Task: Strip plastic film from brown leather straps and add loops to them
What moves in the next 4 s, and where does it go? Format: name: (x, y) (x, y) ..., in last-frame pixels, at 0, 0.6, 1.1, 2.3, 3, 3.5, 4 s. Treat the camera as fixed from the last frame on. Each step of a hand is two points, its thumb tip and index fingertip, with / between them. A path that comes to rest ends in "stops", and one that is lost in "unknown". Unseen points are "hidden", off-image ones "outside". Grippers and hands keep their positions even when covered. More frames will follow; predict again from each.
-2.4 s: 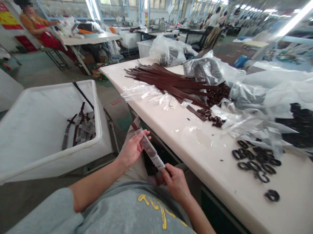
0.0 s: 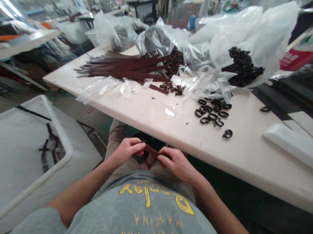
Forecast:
brown leather strap with plastic sleeve: (152, 151) (155, 151) (167, 156) (175, 150) (192, 141) (177, 136) (173, 135)
small brown leather loop: hidden hidden hidden (169, 83) (169, 105) (149, 96) (161, 129)
left hand: (148, 146)/(144, 152) (155, 149)/(152, 155) (165, 155)/(163, 157) (169, 86)/(170, 85) (166, 102)/(165, 101) (152, 96)/(151, 93) (159, 132)/(159, 125)
right hand: (159, 157)/(158, 163) (157, 152)/(154, 153) (169, 156)/(168, 159) (176, 154)/(174, 155) (188, 140)/(186, 144) (174, 135)/(173, 139) (168, 134)/(167, 136)

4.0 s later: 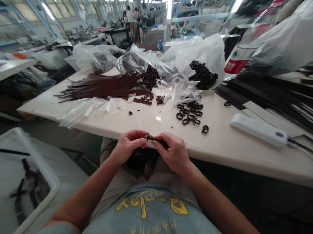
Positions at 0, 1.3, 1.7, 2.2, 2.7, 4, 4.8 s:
brown leather strap with plastic sleeve: (158, 141) (152, 148) (151, 151) (149, 154) (147, 155) (138, 156) (174, 149)
small brown leather loop: (148, 137) (145, 144) (146, 146) (141, 148) (139, 150) (149, 161) (182, 149)
left hand: (146, 141)/(146, 135) (144, 144)/(145, 141) (146, 149)/(148, 145) (140, 147)/(140, 144) (139, 149)/(139, 146) (149, 164)/(149, 159) (146, 168)/(151, 167)
right hand: (154, 141)/(154, 143) (153, 154)/(155, 153) (152, 157)/(155, 162) (153, 165)/(154, 160) (149, 166)/(153, 162) (147, 166)/(146, 164) (159, 144)/(154, 143)

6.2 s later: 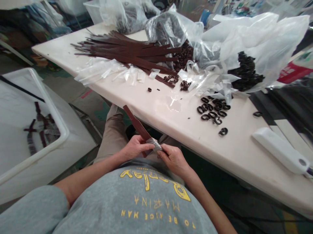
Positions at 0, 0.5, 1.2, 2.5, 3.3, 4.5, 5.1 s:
brown leather strap with plastic sleeve: (147, 136) (158, 139) (158, 142) (166, 144) (171, 149) (175, 139) (162, 137)
crumpled clear plastic sleeve: (156, 144) (160, 143) (168, 147) hidden hidden hidden hidden
small brown leather loop: (149, 90) (149, 90) (149, 90) (149, 90) (150, 88) (166, 130) (159, 131)
left hand: (155, 146)/(154, 142) (144, 124)/(147, 123) (151, 141)/(151, 140) (164, 143)/(163, 144) (152, 91)/(153, 90) (167, 136)/(168, 129) (158, 131)/(161, 130)
right hand: (158, 152)/(159, 157) (171, 155)/(167, 156) (163, 152)/(164, 139) (166, 145)/(164, 147) (170, 149)/(169, 153) (172, 138)/(169, 142) (161, 142)/(161, 141)

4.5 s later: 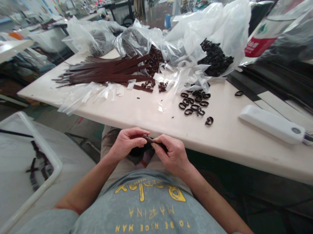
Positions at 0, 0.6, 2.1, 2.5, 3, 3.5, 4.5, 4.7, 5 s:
brown leather strap with plastic sleeve: (157, 144) (148, 145) (129, 146) (124, 144) hidden hidden hidden hidden hidden
crumpled clear plastic sleeve: hidden hidden (146, 154) (129, 146) outside hidden hidden hidden hidden
small brown leather loop: (147, 138) (141, 140) (137, 151) (24, 177) hidden hidden hidden hidden hidden
left hand: (149, 143)/(149, 135) (140, 141)/(143, 138) (138, 153)/(140, 147) (126, 147)/(134, 142) outside outside (162, 128)/(161, 111) unknown
right hand: (154, 144)/(153, 148) (148, 150)/(150, 149) (143, 159)/(143, 155) (141, 156)/(146, 158) unknown

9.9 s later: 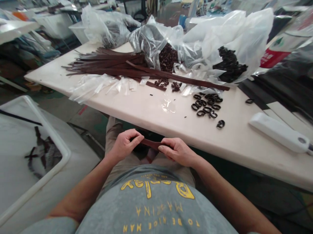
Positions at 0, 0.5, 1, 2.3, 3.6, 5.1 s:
brown leather strap: (152, 144) (154, 141) (154, 144) (199, 126) (198, 126) (195, 128)
flat clear plastic sleeve: hidden hidden hidden (123, 87) (134, 106) (119, 96)
left hand: (142, 136)/(140, 142) (152, 136)/(148, 144) (150, 142)/(153, 139) (127, 97)/(126, 93) (139, 132)/(137, 132) (146, 89)/(147, 90)
right hand: (159, 148)/(162, 154) (150, 142)/(149, 139) (154, 143)/(153, 145) (195, 126)/(194, 129) (194, 126)/(193, 128) (192, 128)/(191, 130)

